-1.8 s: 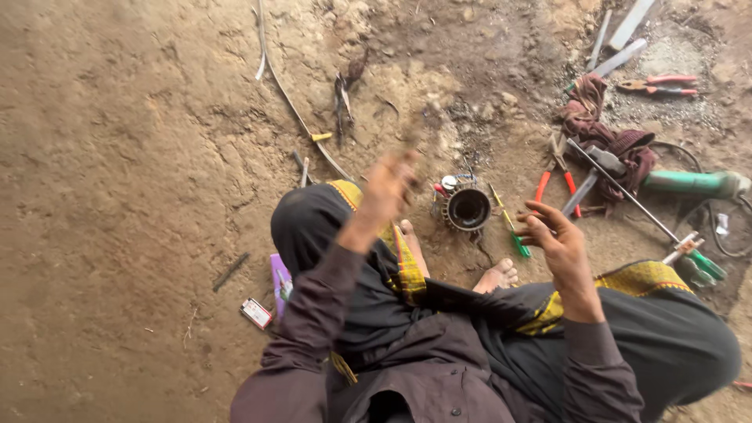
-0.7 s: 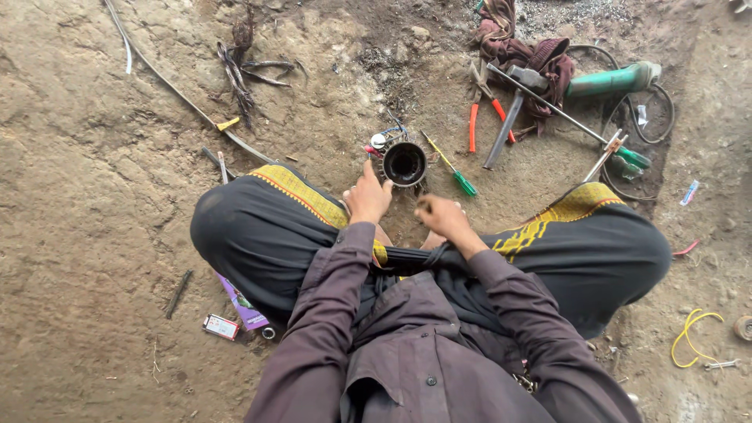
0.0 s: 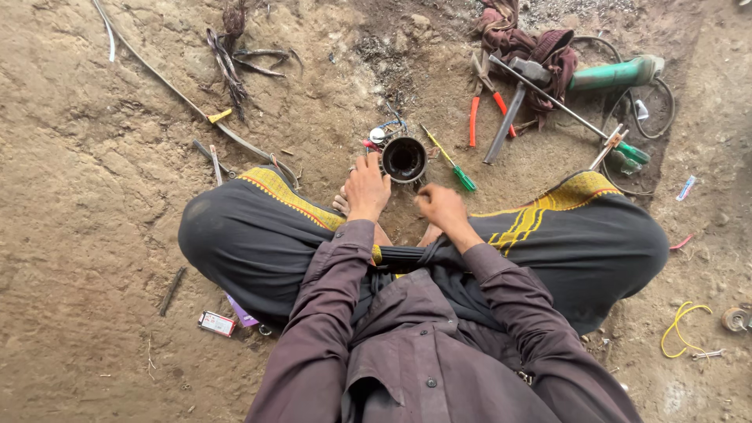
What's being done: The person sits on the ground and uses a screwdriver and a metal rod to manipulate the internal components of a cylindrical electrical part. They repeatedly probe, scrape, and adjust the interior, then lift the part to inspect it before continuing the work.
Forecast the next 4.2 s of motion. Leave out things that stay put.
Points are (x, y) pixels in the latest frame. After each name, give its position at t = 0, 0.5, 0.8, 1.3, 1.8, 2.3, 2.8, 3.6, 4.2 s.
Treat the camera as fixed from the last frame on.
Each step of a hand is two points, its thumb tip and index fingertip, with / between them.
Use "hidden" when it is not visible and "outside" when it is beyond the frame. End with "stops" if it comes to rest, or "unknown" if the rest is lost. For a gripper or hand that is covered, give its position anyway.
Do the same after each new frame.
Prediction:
cylindrical motor stator housing: (403, 159) (405, 160) (423, 162) (432, 165) (428, 165) (416, 159) (402, 157) (434, 163) (433, 165)
left hand: (391, 175)/(376, 154) (398, 180)/(381, 147) (408, 174)/(409, 147) (420, 177)/(427, 153) (417, 178)/(421, 151) (399, 173)/(400, 146) (398, 169)/(374, 143) (429, 185)/(420, 151) (428, 189)/(421, 155)
right hand: (416, 199)/(421, 190) (416, 168)/(415, 160) (446, 168)/(441, 160) (444, 177)/(446, 168) (444, 162)/(447, 158) (464, 146)/(459, 150) (379, 107)/(369, 99) (448, 175)/(449, 166) (448, 171)/(449, 170)

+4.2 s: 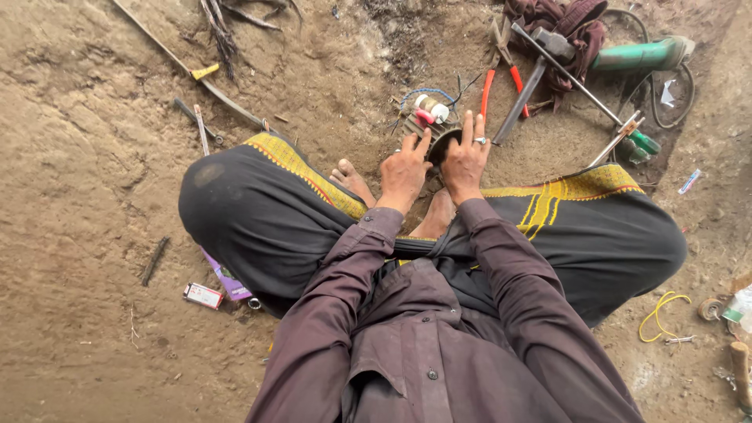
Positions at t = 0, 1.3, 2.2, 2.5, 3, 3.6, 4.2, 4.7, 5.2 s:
cylindrical motor stator housing: (439, 141) (412, 124) (390, 106) (379, 99) (374, 84) (329, 104) (388, 121) stops
left hand: (432, 166)/(427, 129) (427, 160)/(420, 130) (402, 118)/(399, 125) (358, 85)/(357, 80) (382, 118)/(363, 54) (322, 93)/(280, 84) (374, 116)/(346, 93) (365, 117)/(352, 102) (380, 133)/(365, 131)
right hand: (454, 147)/(454, 146) (463, 136)/(462, 128) (448, 135)/(445, 127) (441, 131)/(438, 122) (438, 136)/(436, 127) (409, 132)/(407, 123) (421, 129)/(426, 118) (403, 128)/(407, 123) (400, 120)/(407, 121)

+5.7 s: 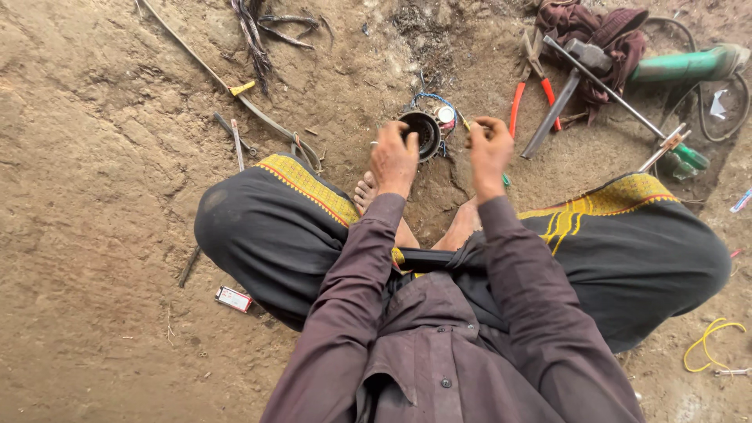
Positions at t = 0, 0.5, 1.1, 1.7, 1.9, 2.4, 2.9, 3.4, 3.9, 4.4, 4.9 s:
cylindrical motor stator housing: (418, 135) (415, 134) (415, 134) (417, 134) (417, 134) (428, 139) stops
left hand: (415, 136)/(401, 127) (458, 155)/(424, 131) (461, 138)/(439, 127) (429, 148)/(416, 136) (409, 148)/(383, 138) (428, 164)/(410, 134) (418, 162)/(419, 137) (415, 160)/(416, 135) (414, 160)/(415, 135) (415, 161)/(413, 136) (422, 165)/(412, 136)
right hand: (471, 121)/(473, 120) (471, 161)/(469, 155) (475, 159)/(470, 155) (446, 143)/(442, 127) (453, 137)/(435, 127) (468, 145)/(451, 138) (472, 149)/(460, 145) (473, 150)/(453, 140) stops

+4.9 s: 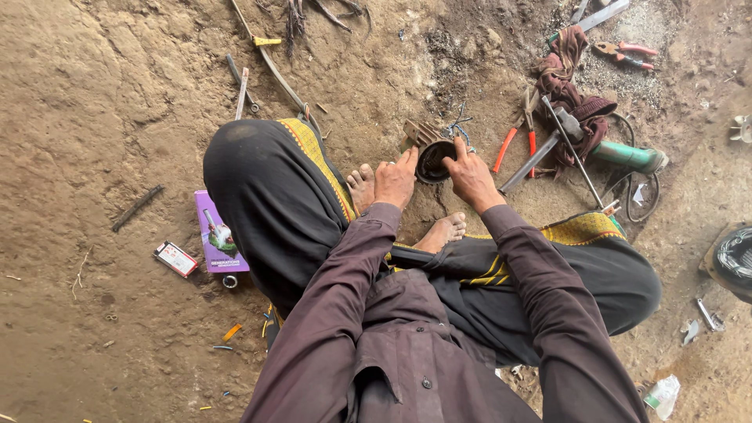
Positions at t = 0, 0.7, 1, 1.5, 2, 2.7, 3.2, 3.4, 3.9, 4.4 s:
cylindrical motor stator housing: (434, 156) (430, 144) (428, 141) (430, 145) (429, 143) (422, 149) (423, 151) (428, 146) stops
left hand: (413, 175)/(413, 146) (406, 160)/(406, 137) (399, 155)/(406, 134) (405, 156)/(402, 149) (416, 150)/(409, 132) (410, 146)/(411, 141) (409, 144)/(410, 138) (431, 131)/(444, 108) (428, 120)/(433, 113) (425, 130)/(428, 114)
right hand: (459, 173)/(448, 163) (414, 152)/(416, 139) (407, 135)/(408, 135) (405, 134)/(407, 139) (452, 146)/(456, 134) (442, 176)/(432, 147) (442, 165)/(439, 153) (439, 155)/(434, 147) (435, 138)/(438, 111) (434, 134)/(437, 114)

